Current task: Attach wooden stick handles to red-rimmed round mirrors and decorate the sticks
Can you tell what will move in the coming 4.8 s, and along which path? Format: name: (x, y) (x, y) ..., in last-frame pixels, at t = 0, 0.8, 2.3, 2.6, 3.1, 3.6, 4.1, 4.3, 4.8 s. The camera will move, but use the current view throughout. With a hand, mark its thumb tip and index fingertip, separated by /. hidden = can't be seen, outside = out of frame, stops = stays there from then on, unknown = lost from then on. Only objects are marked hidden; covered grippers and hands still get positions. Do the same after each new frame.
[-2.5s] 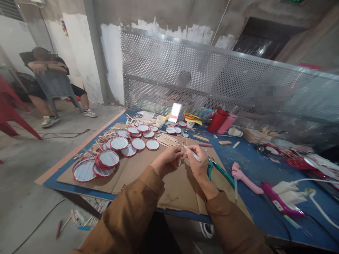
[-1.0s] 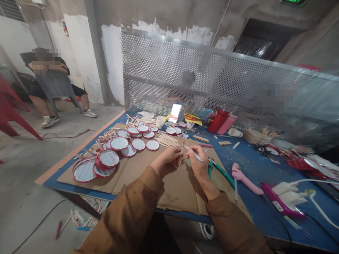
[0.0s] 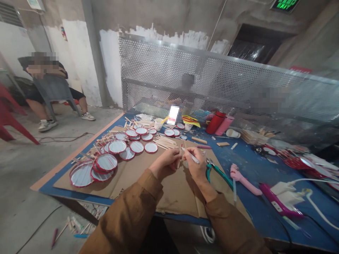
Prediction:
pale grey-white marker: (191, 156) (191, 156) (192, 155) (191, 156) (193, 155) (200, 156) (220, 157) (215, 159) (215, 158)
right hand: (186, 150)/(186, 153) (186, 150)/(186, 152) (187, 150)/(186, 153) (186, 150)/(186, 152) (188, 149)/(187, 152) (195, 148)/(194, 149) (225, 156)/(217, 151) (223, 156)/(214, 149) (202, 162)/(200, 166)

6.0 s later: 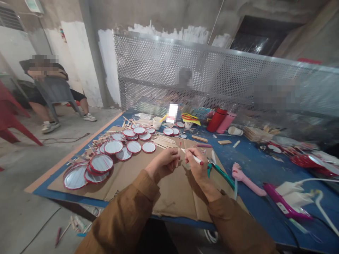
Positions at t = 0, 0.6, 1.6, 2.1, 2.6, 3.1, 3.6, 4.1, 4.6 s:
white marker with red end: (193, 157) (214, 150) (204, 166) stops
pink marker: (204, 145) (204, 145) (200, 141) (197, 139) (186, 138) (197, 157) (193, 161) (191, 163) (191, 162)
right hand: (187, 150)/(186, 154) (208, 144)/(206, 146) unknown

